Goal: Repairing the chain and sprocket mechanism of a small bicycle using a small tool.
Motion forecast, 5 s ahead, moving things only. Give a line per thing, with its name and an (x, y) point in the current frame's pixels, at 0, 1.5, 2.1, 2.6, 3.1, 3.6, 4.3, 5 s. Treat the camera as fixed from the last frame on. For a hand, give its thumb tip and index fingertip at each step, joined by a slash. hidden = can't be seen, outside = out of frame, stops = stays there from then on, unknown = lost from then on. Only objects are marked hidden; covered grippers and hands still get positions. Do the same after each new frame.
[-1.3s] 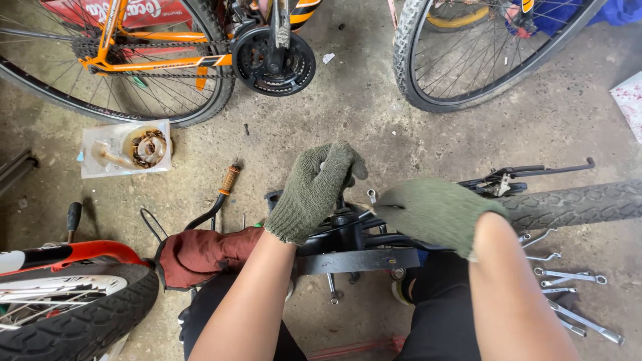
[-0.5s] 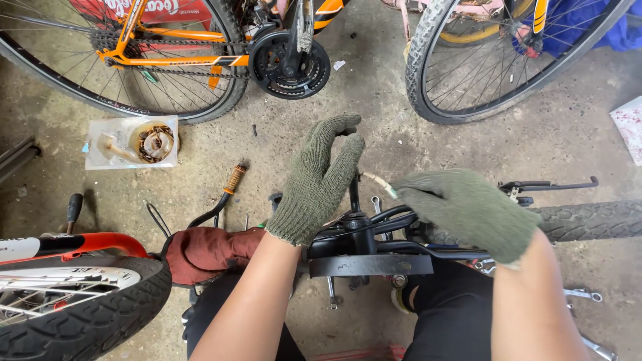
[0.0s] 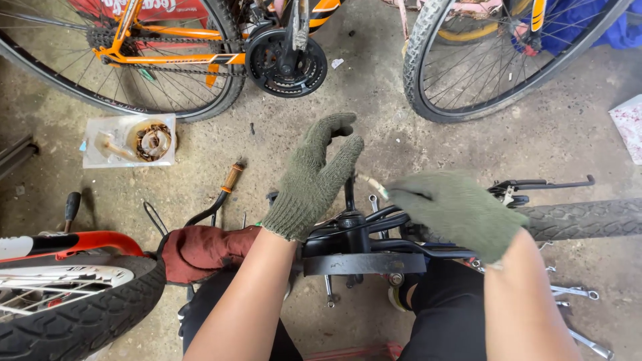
white and green toothbrush: (387, 194) (396, 190) (417, 192) (403, 178) (404, 174) (405, 171) (403, 179) (423, 169)
black crank arm: (349, 191) (349, 190) (344, 186) (348, 189) (350, 183) (354, 180) (355, 186) (359, 181)
left hand: (360, 144)/(352, 118) (360, 142)/(346, 110) (317, 125)/(338, 117) (342, 186)/(350, 158) (354, 189)/(358, 154) (357, 187)/(364, 153) (365, 179)/(367, 151) (369, 175)/(370, 148)
right hand: (394, 201)/(393, 198) (406, 201)/(401, 191) (434, 205)/(424, 181) (419, 188)/(416, 167) (420, 184)/(419, 163) (418, 181)/(417, 161) (391, 184)/(388, 168) (388, 182)/(388, 162)

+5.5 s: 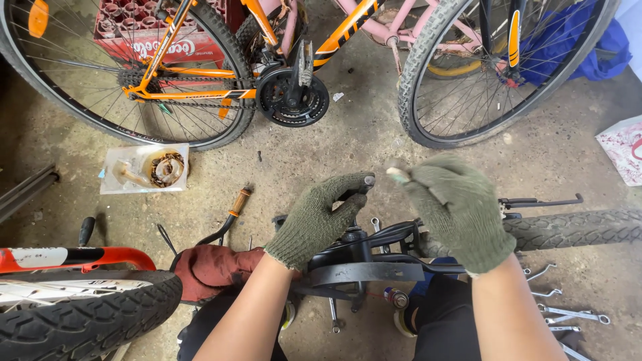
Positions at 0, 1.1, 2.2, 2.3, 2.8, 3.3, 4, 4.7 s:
white and green toothbrush: (403, 178) (400, 176) (403, 204) (401, 197) (395, 199) (384, 197) (380, 205) (372, 202)
left hand: (362, 198)/(369, 180) (341, 200)/(363, 172) (340, 176)/(356, 161) (341, 178)/(358, 166) (361, 187)/(365, 172) (349, 181)/(364, 174) (349, 183)/(359, 172) (361, 203)/(354, 185)
right hand: (394, 182)/(391, 176) (396, 185)/(398, 180) (378, 211)/(370, 202) (374, 210)/(367, 202) (370, 209)/(368, 202) (371, 204)/(368, 196) (364, 211)/(357, 200) (364, 203)/(362, 207)

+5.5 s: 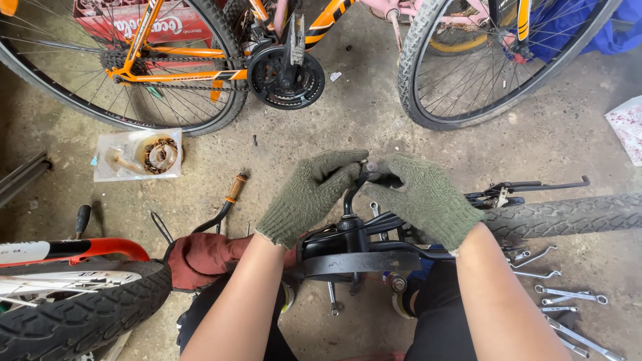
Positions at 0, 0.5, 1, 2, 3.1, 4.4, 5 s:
black crank arm: (354, 188) (362, 191) (371, 196) (369, 193) (363, 190) (370, 202) (354, 210)
left hand: (352, 170)/(359, 153) (355, 187)/(366, 168) (357, 198)/(367, 183) (364, 188)/(369, 175) (357, 191)/(361, 179) (351, 214)/(360, 195) (351, 222)/(356, 199)
right hand: (372, 190)/(374, 172) (376, 176)/(376, 154) (382, 167)/(377, 141) (375, 156)/(361, 146) (372, 154)/(354, 140) (367, 206)/(368, 192) (343, 206)/(349, 195)

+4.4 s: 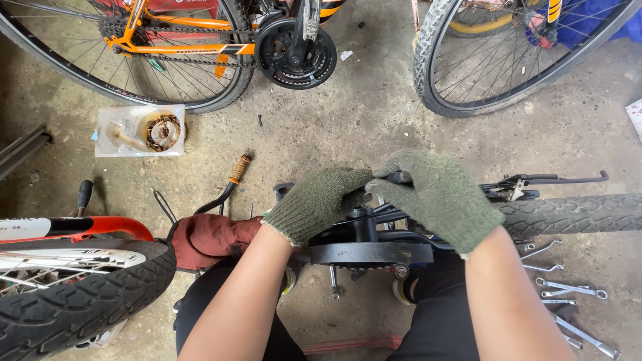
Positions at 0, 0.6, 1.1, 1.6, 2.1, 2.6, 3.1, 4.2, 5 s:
black crank arm: (384, 185) (367, 192) (367, 178) (364, 171) (365, 171) (364, 171) (363, 167) (367, 170) (363, 164)
left hand: (362, 196)/(372, 177) (362, 205)/(367, 181) (360, 196)/(367, 178) (354, 168)/(368, 147) (356, 169)/(372, 145) (354, 172)/(372, 149) (359, 165)/(374, 133) (365, 167)/(386, 137) (363, 173)/(387, 147)
right hand: (380, 188)/(382, 174) (355, 187)/(362, 176) (356, 173)/(372, 164) (381, 159)/(382, 146) (381, 152)/(379, 140) (376, 153)/(381, 137) (376, 155)/(390, 133) (376, 157)/(375, 138) (366, 162)/(369, 147)

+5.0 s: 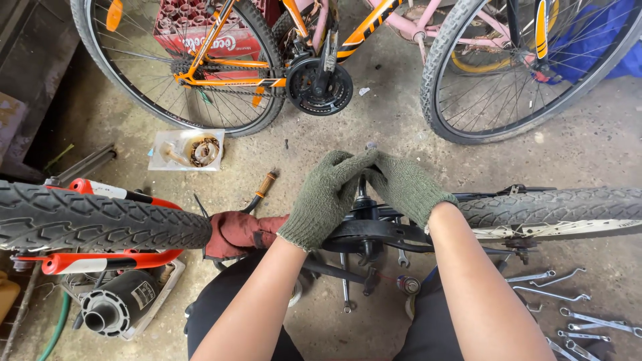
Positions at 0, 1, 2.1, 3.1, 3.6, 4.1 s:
white and green toothbrush: hidden (349, 168) (327, 169) (329, 154) (346, 160) (349, 159)
left hand: (357, 172)/(376, 151) (362, 165)/(367, 151) (352, 167)/(358, 146) (339, 144)/(346, 131) (354, 153)/(366, 147) (358, 153)/(369, 147)

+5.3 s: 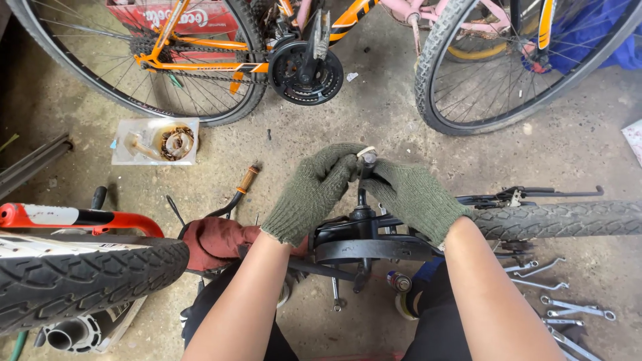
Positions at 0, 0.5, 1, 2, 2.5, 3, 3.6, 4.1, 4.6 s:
white and green toothbrush: (346, 161) (343, 171) (345, 170) (352, 169) (344, 178) (292, 169) (355, 297) (414, 244) (434, 234)
small red and black bicycle: (363, 224) (362, 223) (361, 223) (362, 225) (361, 224) (362, 222) (362, 222) (373, 235) (369, 216)
left hand: (352, 157)/(368, 149) (355, 164)/(367, 156) (354, 168)/(364, 157) (361, 168)/(368, 154) (352, 177)/(360, 161) (294, 167)/(299, 149) (351, 295)/(351, 254) (358, 260)/(375, 233) (356, 211)/(363, 194)
right hand: (366, 184)/(368, 170) (364, 186)/(370, 168) (363, 184)/(367, 169) (364, 183)/(367, 173) (365, 183)/(368, 173) (389, 175)/(388, 159) (370, 333)/(360, 302) (413, 261)/(416, 243) (432, 254)/(439, 237)

